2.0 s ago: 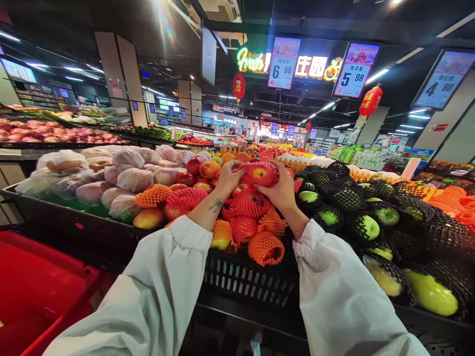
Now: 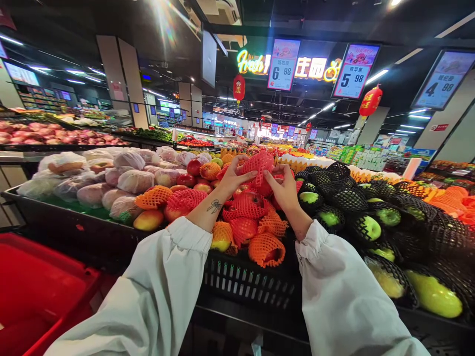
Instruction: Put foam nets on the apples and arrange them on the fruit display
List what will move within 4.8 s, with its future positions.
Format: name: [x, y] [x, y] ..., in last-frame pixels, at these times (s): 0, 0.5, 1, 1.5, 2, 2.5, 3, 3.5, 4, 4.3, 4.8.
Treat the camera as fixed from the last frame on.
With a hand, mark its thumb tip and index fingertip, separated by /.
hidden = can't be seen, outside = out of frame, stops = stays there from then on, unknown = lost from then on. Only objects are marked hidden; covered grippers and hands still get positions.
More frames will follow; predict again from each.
red apple: [258, 172] [265, 174] [264, 173] [259, 172] [229, 171] stops
red foam net: [258, 169] [265, 171] [264, 170] [259, 169] [230, 171] [227, 174] stops
red-yellow apple: [203, 189] [203, 189] [203, 189] [203, 189] [203, 189] [203, 189] [203, 189] [203, 189] [200, 187] [199, 185] [196, 183]
left hand: [259, 174]/[248, 162] [259, 175]/[257, 164] [257, 173]/[257, 167] [261, 178]/[256, 163] [237, 178]/[218, 162] [231, 200]/[220, 186] [227, 208]/[229, 198] [224, 191]/[224, 187] [210, 182]/[204, 180] [209, 182]/[202, 181] [211, 177]/[203, 173]

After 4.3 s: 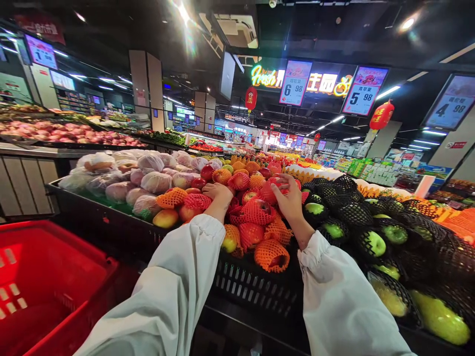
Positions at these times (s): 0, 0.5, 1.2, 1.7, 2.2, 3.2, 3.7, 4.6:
red-yellow apple: [213, 190] [212, 188] [258, 179] [263, 190] [285, 180] [279, 185] [276, 187] [276, 187]
red foam net: [197, 202] [197, 202] [197, 202] [197, 202] [220, 195] [264, 182] [259, 180] [268, 186]
left hand: [220, 187]/[213, 185] [222, 183]/[215, 179] [250, 162]/[260, 168] [264, 169]/[268, 182] unknown
right hand: [272, 184]/[277, 176] [272, 183]/[276, 177] [264, 187]/[274, 173] [251, 199]/[267, 177] [269, 183]/[291, 170] unknown

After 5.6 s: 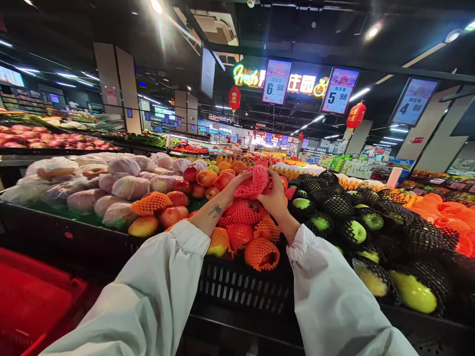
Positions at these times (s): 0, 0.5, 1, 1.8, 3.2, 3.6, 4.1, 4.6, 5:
red foam net: [253, 182] [253, 177] [249, 178] [254, 177] [262, 178] [261, 177] [263, 178] [262, 178] [258, 181]
left hand: [254, 172]/[256, 175] [247, 168]/[245, 169] [247, 166]/[249, 168] [246, 163]/[250, 166] [249, 168]/[245, 172] [250, 174]/[245, 175] [251, 193]/[254, 169] [261, 196]/[257, 166] [255, 194]/[254, 168]
right hand: [253, 189]/[262, 170] [266, 177]/[264, 177] [256, 181]/[260, 183] [266, 180]/[264, 176] [257, 181]/[271, 172] [251, 184]/[270, 163] [255, 180]/[268, 167] [251, 182]/[266, 168] [250, 183]/[263, 166]

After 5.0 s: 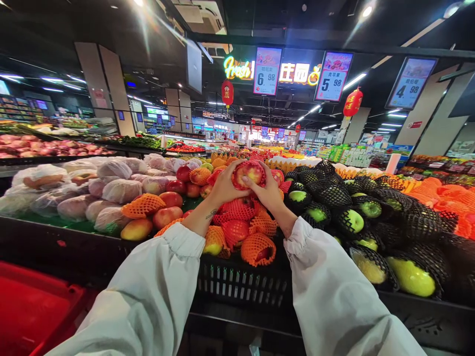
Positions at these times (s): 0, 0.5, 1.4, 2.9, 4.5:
red-yellow apple: [250, 175] [198, 160] hidden [216, 176] [207, 174]
red foam net: [249, 175] [195, 160] hidden [213, 176] [201, 170]
left hand: [249, 189]/[247, 162] [214, 160]/[186, 156] unknown
right hand: [242, 179]/[256, 160] [244, 176]/[257, 155] [244, 176]/[255, 154] [260, 188]/[266, 185] [278, 173]/[282, 172]

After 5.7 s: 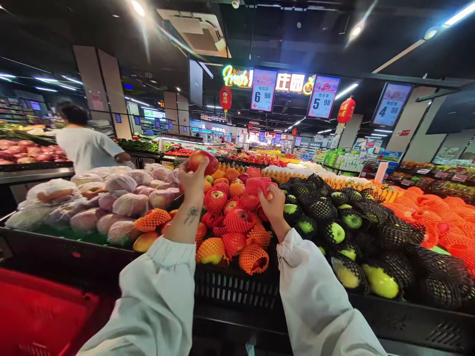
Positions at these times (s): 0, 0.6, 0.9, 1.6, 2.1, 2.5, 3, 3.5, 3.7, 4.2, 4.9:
dark red apple: hidden [226, 180] [231, 182] [237, 184] [242, 186] [241, 190] [244, 194] [246, 195] [245, 189] [244, 190] [246, 194]
pink-red foam net: [258, 187] [250, 193] [252, 193] [245, 200] [241, 207] [250, 200] [247, 194] [248, 195] [247, 188] [245, 189] [250, 198]
right hand: [260, 189]/[264, 197] [254, 199]/[257, 202] [247, 201]/[252, 200] [250, 205]/[249, 201] [247, 199]/[252, 195] [254, 191]/[260, 191] [259, 187]/[260, 190] [260, 187]/[254, 187] [249, 196]/[257, 177] [247, 199]/[247, 183] [241, 204]/[251, 180]

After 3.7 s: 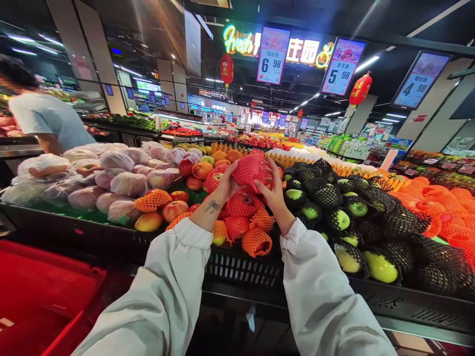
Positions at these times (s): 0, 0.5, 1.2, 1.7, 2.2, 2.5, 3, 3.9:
dark red apple: [251, 172] [249, 172] [252, 178] [260, 177] [255, 177] [254, 178] [246, 179] [253, 175]
pink-red foam net: [252, 171] [250, 172] [255, 182] [261, 181] [255, 178] [254, 180] [246, 180] [253, 171]
left hand: [237, 162]/[245, 161] [240, 161]/[242, 157] [247, 174]/[248, 164] [251, 174]/[245, 173] [244, 164]/[239, 169] [244, 167]/[240, 170] [240, 160]/[237, 168] [251, 174]/[244, 161]
right hand: [254, 180]/[263, 159] [252, 183]/[253, 165] [245, 188]/[257, 163] [252, 183]/[266, 166] [246, 189]/[264, 165] [245, 191]/[259, 165] [240, 195]/[253, 168] [262, 174]/[262, 167]

